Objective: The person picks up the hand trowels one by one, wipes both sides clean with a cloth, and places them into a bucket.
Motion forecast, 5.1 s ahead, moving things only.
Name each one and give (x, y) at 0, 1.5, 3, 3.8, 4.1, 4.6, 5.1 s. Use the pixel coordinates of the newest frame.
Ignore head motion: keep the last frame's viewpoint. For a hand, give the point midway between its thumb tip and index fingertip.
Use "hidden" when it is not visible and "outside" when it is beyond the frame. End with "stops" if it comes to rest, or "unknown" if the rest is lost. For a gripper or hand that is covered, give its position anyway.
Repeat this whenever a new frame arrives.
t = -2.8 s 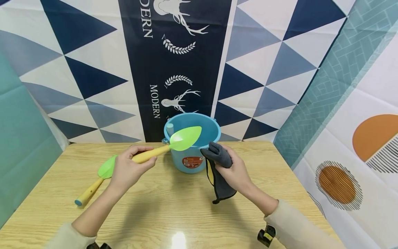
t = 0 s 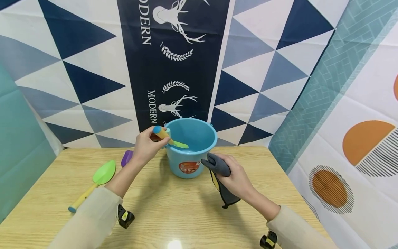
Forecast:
left hand: (174, 134) (178, 135) (178, 135) (179, 137) (179, 137) (176, 138) (168, 141)
right hand: (221, 164) (214, 175) (216, 175) (217, 176) (216, 176) (214, 176) (213, 177)

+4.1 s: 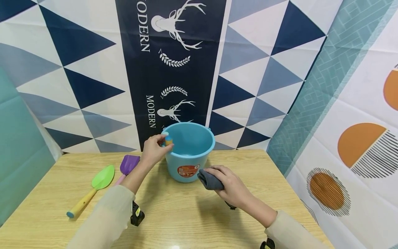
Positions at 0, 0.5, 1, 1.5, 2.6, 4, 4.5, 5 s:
dark gray and yellow cloth: (213, 182) (211, 181) (211, 182) (211, 182) (207, 184) (207, 187) stops
left hand: (177, 140) (175, 141) (166, 144) (150, 153) (127, 177) stops
right hand: (214, 178) (212, 179) (211, 180) (211, 180) (206, 182) (205, 187) stops

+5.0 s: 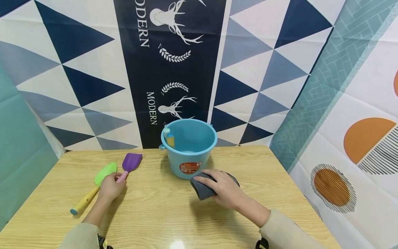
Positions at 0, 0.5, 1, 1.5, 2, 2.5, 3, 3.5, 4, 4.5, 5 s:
purple shovel with pink handle: (127, 171) (126, 171) (125, 172) (125, 173) (133, 174) (139, 177) (147, 184) (157, 189) (163, 187) (166, 185) (168, 182)
dark gray and yellow cloth: (209, 186) (209, 185) (209, 185) (208, 183) (206, 182) (204, 181) (203, 181) (198, 180) (193, 185) (197, 184) (206, 179)
left hand: (128, 178) (128, 177) (127, 177) (125, 179) (133, 183) (138, 191) (149, 198) (159, 200) (168, 198) stops
right hand: (207, 185) (208, 186) (207, 185) (206, 183) (205, 181) (202, 180) (200, 180) (194, 181) (187, 189) (191, 187) (202, 179)

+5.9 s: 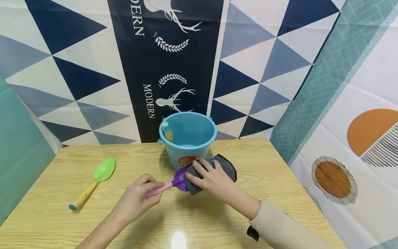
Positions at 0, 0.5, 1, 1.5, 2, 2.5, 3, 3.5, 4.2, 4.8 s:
purple shovel with pink handle: (173, 183) (172, 179) (173, 178) (168, 178) (174, 177) (166, 177) (169, 176) (173, 174) (176, 172) (176, 172)
dark gray and yellow cloth: (209, 174) (205, 175) (209, 175) (211, 172) (207, 175) (209, 169) (214, 172) (210, 170) (203, 177) (202, 180)
left hand: (168, 191) (166, 187) (167, 187) (163, 187) (168, 185) (158, 187) (162, 185) (165, 185) (169, 183) (169, 183)
right hand: (199, 178) (195, 177) (197, 178) (202, 175) (195, 179) (210, 166) (214, 152) (214, 147) (205, 152) (204, 157)

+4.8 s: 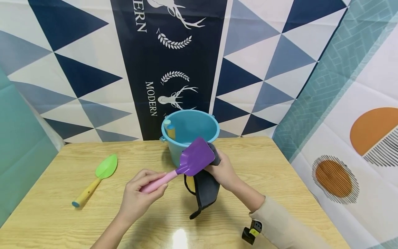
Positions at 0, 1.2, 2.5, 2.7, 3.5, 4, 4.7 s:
purple shovel with pink handle: (179, 170) (180, 170) (180, 161) (178, 159) (181, 159) (177, 159) (181, 155)
dark gray and yellow cloth: (205, 178) (204, 180) (202, 175) (206, 173) (201, 174) (211, 165) (202, 171)
left hand: (172, 181) (172, 180) (173, 172) (171, 172) (175, 170) (171, 170) (175, 167)
right hand: (207, 155) (205, 158) (204, 155) (209, 151) (205, 152) (215, 145) (207, 152)

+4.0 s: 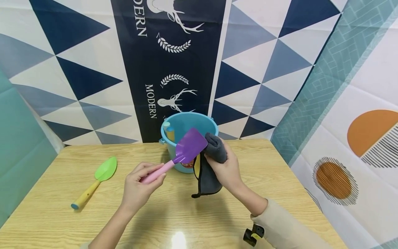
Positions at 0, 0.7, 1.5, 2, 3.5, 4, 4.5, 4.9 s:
purple shovel with pink handle: (176, 160) (180, 156) (181, 162) (185, 158) (181, 156) (174, 152) (172, 149) (170, 147)
dark gray and yellow cloth: (210, 166) (201, 171) (206, 168) (198, 177) (206, 174) (213, 171) stops
left hand: (170, 171) (174, 168) (176, 173) (179, 169) (172, 166) (166, 161) (164, 156) (163, 154)
right hand: (214, 146) (206, 152) (213, 148) (203, 157) (210, 156) (214, 157) (215, 160) (216, 162)

